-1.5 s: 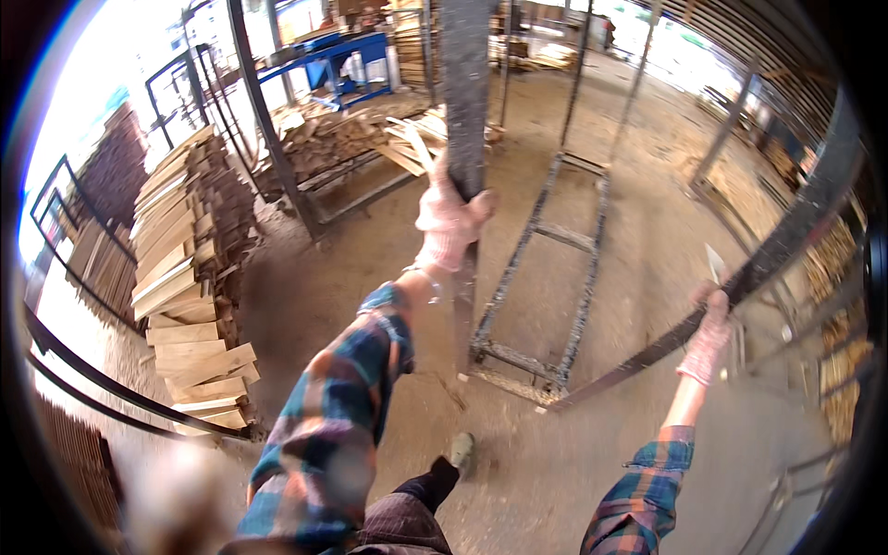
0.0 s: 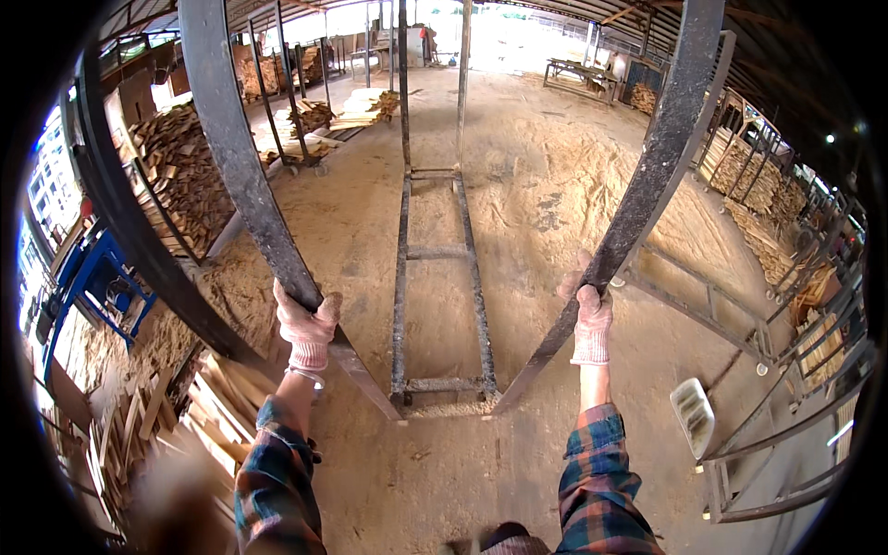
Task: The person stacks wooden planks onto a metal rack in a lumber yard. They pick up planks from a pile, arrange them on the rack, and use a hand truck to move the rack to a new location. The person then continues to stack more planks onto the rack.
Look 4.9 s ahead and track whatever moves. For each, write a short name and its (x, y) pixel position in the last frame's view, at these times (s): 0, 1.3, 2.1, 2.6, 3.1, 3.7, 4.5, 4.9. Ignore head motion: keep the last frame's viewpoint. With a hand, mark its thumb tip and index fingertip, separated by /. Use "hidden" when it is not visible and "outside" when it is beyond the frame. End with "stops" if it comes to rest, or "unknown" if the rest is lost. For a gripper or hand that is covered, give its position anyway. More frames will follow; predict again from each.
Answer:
empty metal rack cart: (438, 277) (435, 132) (447, 101) (456, 94) (465, 75) hidden hidden hidden
left hand: (332, 292)/(281, 272) (398, 98)/(380, 89) (421, 77)/(408, 69) (436, 66)/(425, 60) (423, 139)/(420, 144) (510, 197)/(512, 194) (540, 247)/(541, 248) (541, 297)/(542, 299)
right hand: (580, 292)/(582, 261) (494, 95)/(496, 98) (485, 80)/(494, 78) (492, 70)/(494, 72) (469, 121)/(473, 124) (417, 140)/(415, 143) (396, 236)/(387, 247) (372, 303)/(373, 308)

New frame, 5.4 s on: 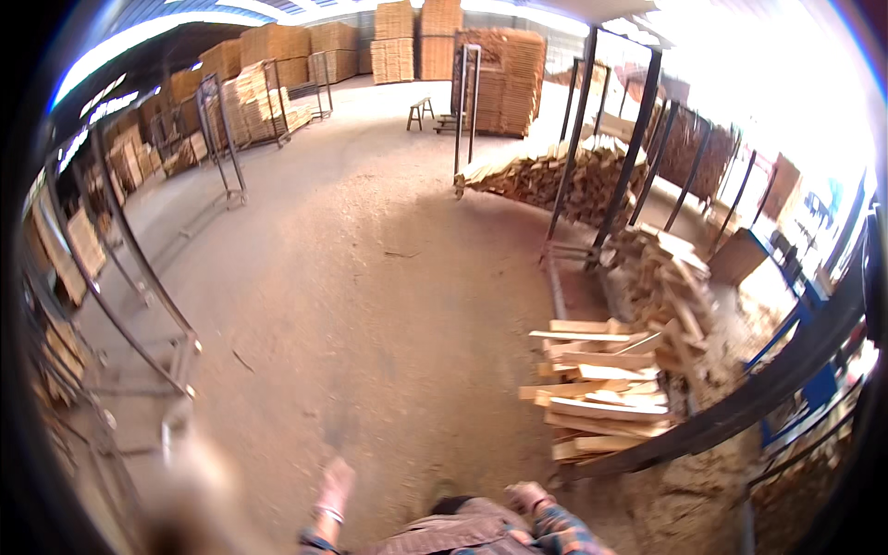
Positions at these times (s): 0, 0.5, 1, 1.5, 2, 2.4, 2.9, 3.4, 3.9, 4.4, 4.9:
metal rack cart loaded with pale planks: (562, 183) (562, 183) (562, 183) (562, 183) (562, 183) (562, 183) (464, 114) (465, 120) (471, 133) (471, 129) (454, 122)
left hand: (353, 466)/(348, 458) (330, 410)/(330, 416) (317, 248)/(316, 253) (332, 242)/(332, 253) (339, 164)/(337, 172) (345, 186)/(344, 193) (337, 158)/(334, 165) (371, 140)/(371, 145) (364, 149)/(362, 154) (394, 133)/(394, 138) (407, 125)/(407, 128)
right hand: (510, 490)/(508, 495) (467, 362)/(465, 365) (438, 271)/(440, 276) (443, 196)/(451, 199) (451, 128)/(464, 129) (460, 107)/(469, 109) (467, 108)/(471, 109) (471, 108)/(472, 110) (465, 106)/(470, 104) stops

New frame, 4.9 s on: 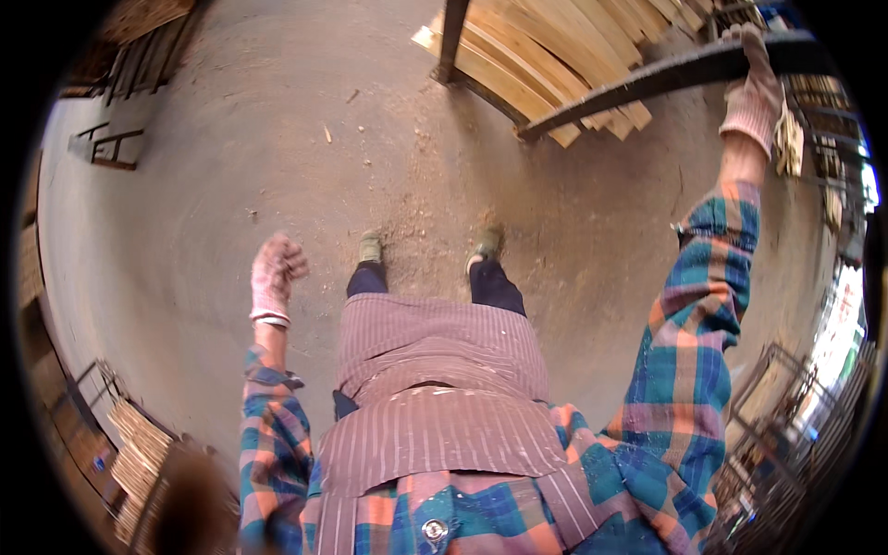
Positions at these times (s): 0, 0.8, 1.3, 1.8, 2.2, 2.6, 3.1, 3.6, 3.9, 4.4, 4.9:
metal rack cart loaded with pale planks: (583, 49) (564, 42) outside hidden hidden hidden hidden hidden hidden hidden hidden
right hand: (741, 59)/(743, 40) (727, 61)/(724, 47) (753, 49)/(734, 34) unknown

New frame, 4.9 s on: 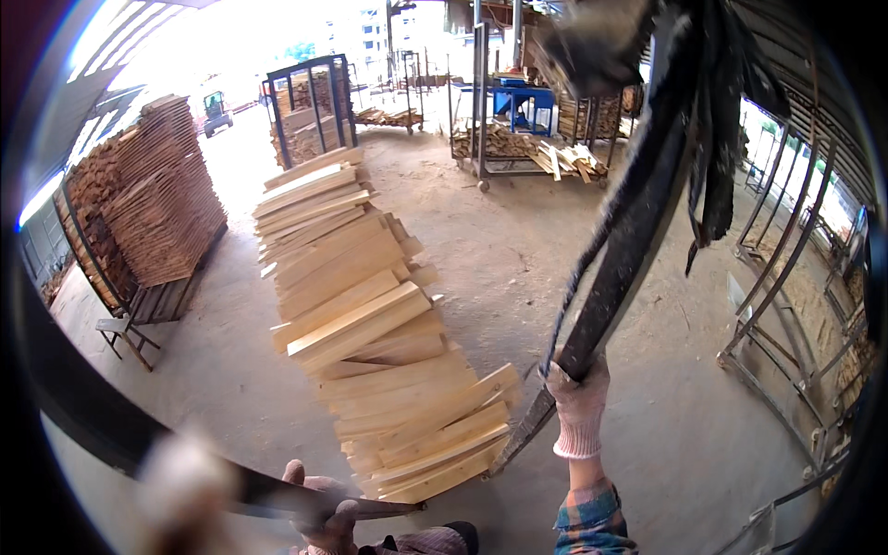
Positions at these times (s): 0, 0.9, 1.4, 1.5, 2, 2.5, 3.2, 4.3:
metal rack cart loaded with pale planks: (361, 319) (441, 267) (445, 250) (444, 245) (441, 235) (405, 224) (331, 224) (259, 236)
left hand: (355, 499)/(292, 456) (571, 337)/(518, 338) (577, 294)/(569, 305) (575, 278)/(567, 289) (541, 255)/(539, 268) (479, 205)/(474, 216) (389, 174)/(371, 175) (241, 219)/(222, 218)
right hand: (541, 362)/(566, 345) (616, 230)/(616, 217) (607, 206)/(605, 200) (599, 199)/(598, 194) (566, 190)/(561, 182) (508, 156)/(507, 151) (418, 139)/(420, 143) (305, 177)/(309, 171)

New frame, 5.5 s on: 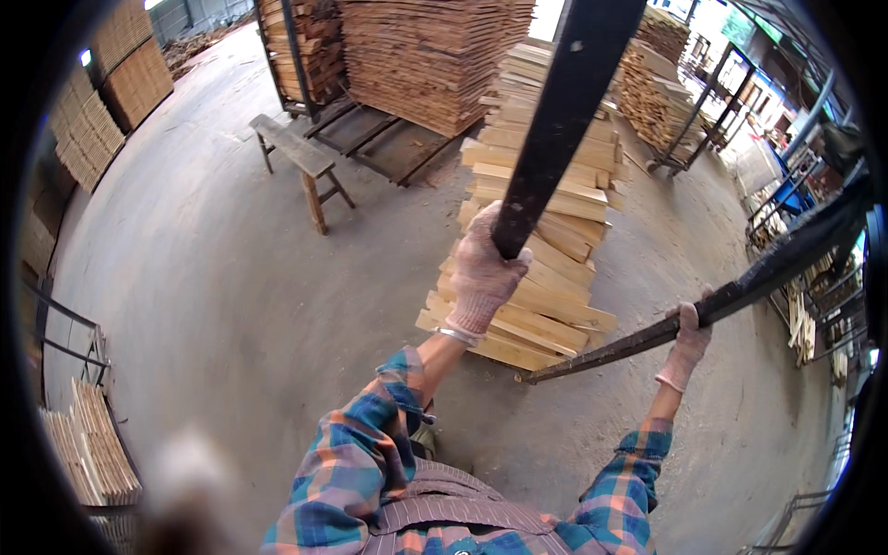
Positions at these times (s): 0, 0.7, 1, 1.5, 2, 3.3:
metal rack cart loaded with pale planks: (538, 208) (508, 173) (508, 173) (493, 142) (484, 137) (470, 156)
small wooden bench: (296, 153) (296, 153) (296, 153) (296, 153) (309, 162) (238, 208)
left hand: (524, 249)/(497, 206) (446, 261)/(452, 200) (375, 256)/(399, 213) (314, 193)/(311, 198) (317, 180)/(323, 189) (224, 244)/(222, 257)
right hand: (686, 303)/(704, 288) (692, 342)/(705, 344) (686, 344)/(680, 360) (392, 367)/(415, 378) (377, 280)/(391, 302) (391, 277)/(372, 287)

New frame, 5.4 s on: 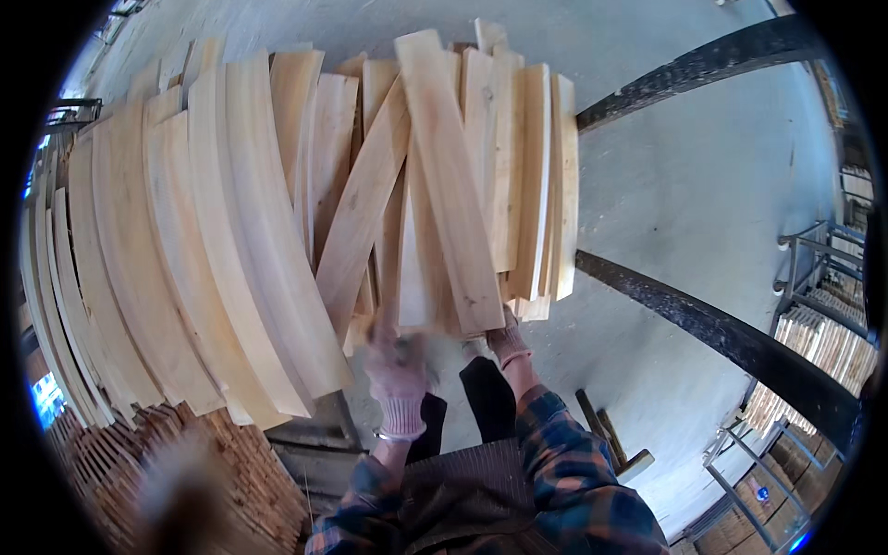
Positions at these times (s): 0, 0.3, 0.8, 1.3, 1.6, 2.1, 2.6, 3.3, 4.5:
pale plank with small knots: (451, 180) (453, 177) (450, 163) (490, 194) (484, 199) (452, 206) (466, 215) (480, 201) (527, 315)
tan wooden plank: (364, 201) (370, 168) (367, 170) (420, 202) (416, 201) (487, 206) (495, 196) (468, 214) (516, 335)
wide pale plank: (275, 236) (275, 236) (275, 236) (344, 202) (378, 217) (383, 218) (406, 222) (430, 203) (522, 308)
wide pale plank: (229, 257) (229, 257) (229, 257) (286, 220) (322, 223) (330, 226) (396, 219) (407, 202) (482, 344)
left hand: (429, 331)/(394, 298) (360, 248)/(322, 218) (366, 246)/(324, 215) (443, 271)/(407, 235) (449, 284)/(414, 246) (318, 370)/(292, 352) (380, 358)/(358, 343) (400, 342)/(408, 330) (508, 439)/(472, 379)
right hand: (480, 308)/(476, 296) (494, 308)/(487, 306) (499, 279)/(530, 244) (493, 287)/(492, 284) (474, 292)/(471, 290) (470, 338)/(478, 321) (532, 265)/(539, 238) (490, 288)/(479, 273) (544, 385)/(516, 380)

